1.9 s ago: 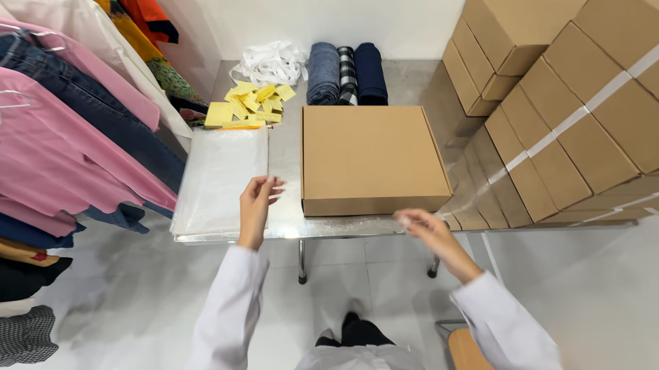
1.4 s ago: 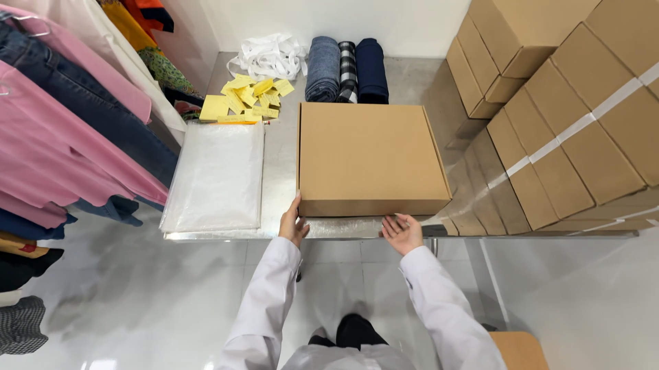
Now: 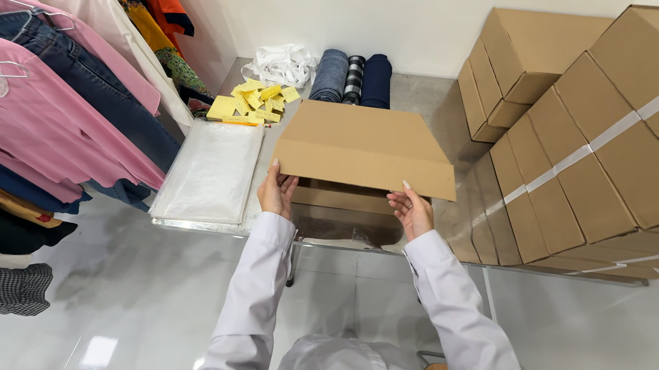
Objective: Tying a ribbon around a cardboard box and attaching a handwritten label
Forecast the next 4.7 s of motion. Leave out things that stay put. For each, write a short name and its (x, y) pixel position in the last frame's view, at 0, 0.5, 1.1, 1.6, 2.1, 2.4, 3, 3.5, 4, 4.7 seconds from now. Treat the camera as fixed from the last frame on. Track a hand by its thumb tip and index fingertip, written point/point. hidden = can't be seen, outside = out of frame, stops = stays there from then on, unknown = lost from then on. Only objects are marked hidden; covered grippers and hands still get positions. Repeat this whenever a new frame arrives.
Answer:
white ribbon: hidden hidden hidden hidden hidden hidden hidden (288, 79) (274, 55) (335, 101)
left hand: (277, 159)/(281, 167) (285, 193)/(280, 202) (295, 189)/(288, 202) (292, 201)/(277, 198) (295, 206)/(290, 184) (279, 179)/(270, 166) (228, 100)/(235, 103) (227, 86)/(236, 89) (267, 39)/(274, 46) (273, 50)/(280, 55)
right hand: (406, 185)/(395, 192) (399, 227)/(388, 236) (425, 214)/(423, 219) (417, 207)/(439, 186) (403, 212)/(418, 191) (336, 175)/(337, 162) (275, 95)/(275, 91) (285, 93)/(286, 85) (280, 55)/(283, 53) (351, 106)/(357, 107)

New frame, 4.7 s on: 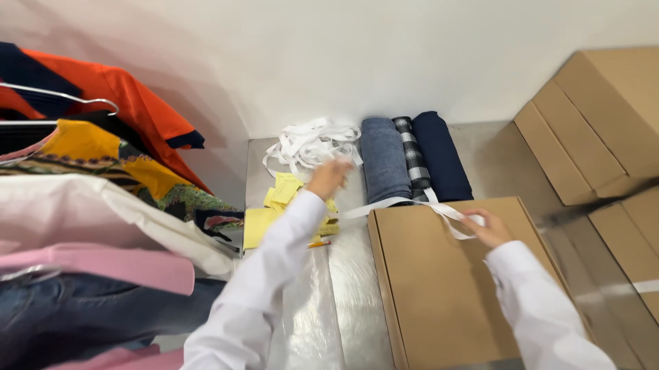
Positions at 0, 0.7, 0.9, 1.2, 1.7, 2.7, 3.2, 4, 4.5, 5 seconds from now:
white ribbon: (427, 206) outside outside outside outside outside outside outside outside (484, 362)
left hand: (348, 167)/(355, 168) outside outside outside outside outside outside outside outside outside
right hand: (460, 218)/(462, 212) (553, 347)/(549, 354) outside outside outside outside outside outside outside/(562, 367) (548, 347)/(546, 323)

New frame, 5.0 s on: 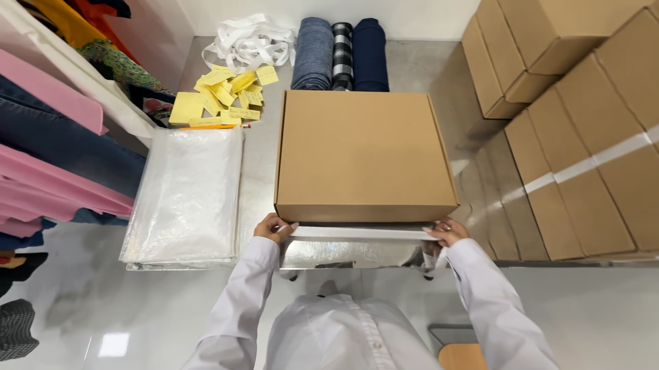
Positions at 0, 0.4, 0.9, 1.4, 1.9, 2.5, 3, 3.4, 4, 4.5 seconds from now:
white ribbon: (360, 233) (360, 234) (263, 257) (265, 213) (267, 170) (409, 133) (375, 135) (379, 125) (378, 132) (371, 135)
left hand: (293, 226)/(289, 227) (285, 230)/(283, 226) (278, 193)/(281, 199) (281, 168)/(276, 172) (260, 162)/(253, 168) (346, 132)/(342, 135) (346, 112)/(365, 118) (370, 134)/(374, 124) (373, 138)/(368, 128) (378, 142)/(370, 134)
right hand: (425, 232)/(434, 217) (427, 229)/(435, 222) (437, 212)/(441, 207) (449, 167)/(453, 178) (463, 173)/(467, 172) (404, 129)/(407, 133) (401, 128)/(391, 125) (385, 134)/(388, 122) (374, 140)/(378, 131) (370, 130)/(367, 128)

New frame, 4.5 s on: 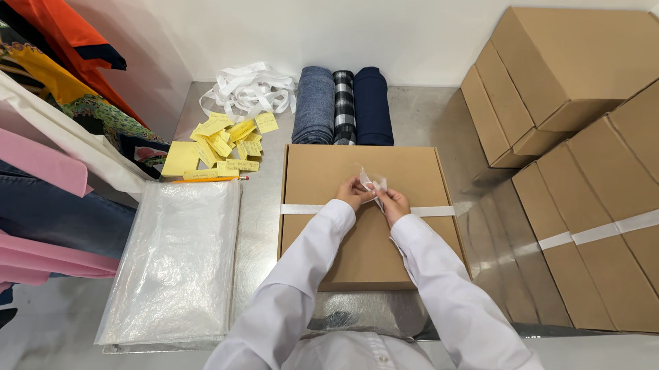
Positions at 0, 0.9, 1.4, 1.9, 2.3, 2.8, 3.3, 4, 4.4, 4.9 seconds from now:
white ribbon: (372, 188) (373, 192) (379, 197) (371, 195) (369, 195) (374, 202) (370, 203) (359, 203) (360, 200) (367, 196)
left hand: (378, 192)/(369, 183) (356, 174)/(361, 181) (369, 206)/(367, 203) (367, 210)/(364, 191) (360, 183)/(360, 186) (363, 195)/(363, 197) (351, 202)/(346, 205) (351, 202)/(346, 203) (355, 197)/(353, 200) (363, 193)/(368, 198)
right hand: (371, 187)/(368, 184) (387, 178)/(376, 179) (388, 177)/(379, 179) (386, 197)/(378, 194) (380, 199)/(367, 194) (389, 193)/(381, 195) (384, 187)/(378, 192) (374, 186)/(366, 199) (369, 190)/(367, 203) (373, 189)/(372, 199)

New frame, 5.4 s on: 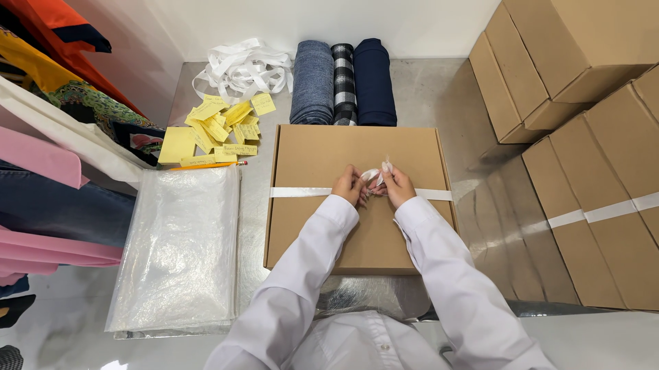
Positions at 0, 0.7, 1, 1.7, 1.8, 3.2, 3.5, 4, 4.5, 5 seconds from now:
left hand: (366, 178)/(363, 179) (361, 185)/(365, 183) (361, 183)/(362, 183) (369, 183)/(371, 183) (368, 183)/(370, 182) (368, 183)/(363, 175) (366, 184)/(366, 181) (364, 174)/(361, 171) (345, 150)/(362, 169) (369, 176)/(369, 171)
right hand: (384, 166)/(376, 169) (384, 170)/(381, 173) (375, 174)/(376, 177) (374, 186)/(369, 178) (377, 184)/(374, 176) (373, 175)/(376, 171) (363, 178)/(363, 172) (363, 182)/(368, 176) (368, 177)/(373, 170) (372, 173)/(379, 164)

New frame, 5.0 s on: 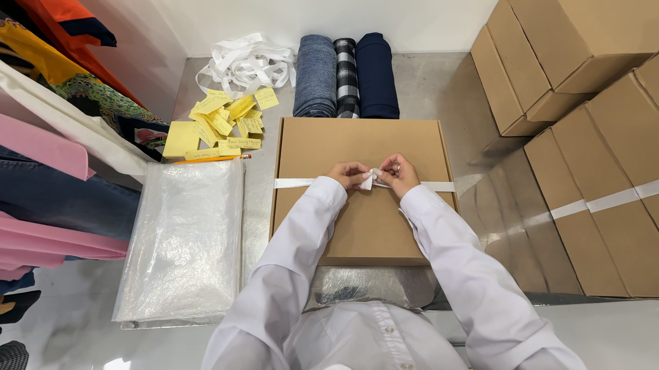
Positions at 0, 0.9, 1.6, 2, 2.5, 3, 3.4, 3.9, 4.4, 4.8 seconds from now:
left hand: (372, 175)/(372, 170) (373, 180)/(376, 170) (368, 182)/(371, 172) (366, 182)/(371, 172) (367, 183)/(371, 174) (365, 184)/(372, 175) (367, 181)/(368, 176) (364, 180)/(365, 164) (371, 175)/(362, 163) (349, 179)/(348, 171)
right hand: (375, 172)/(382, 163) (377, 173)/(383, 163) (377, 178)/(379, 175) (370, 184)/(376, 179) (375, 179)/(374, 181) stops

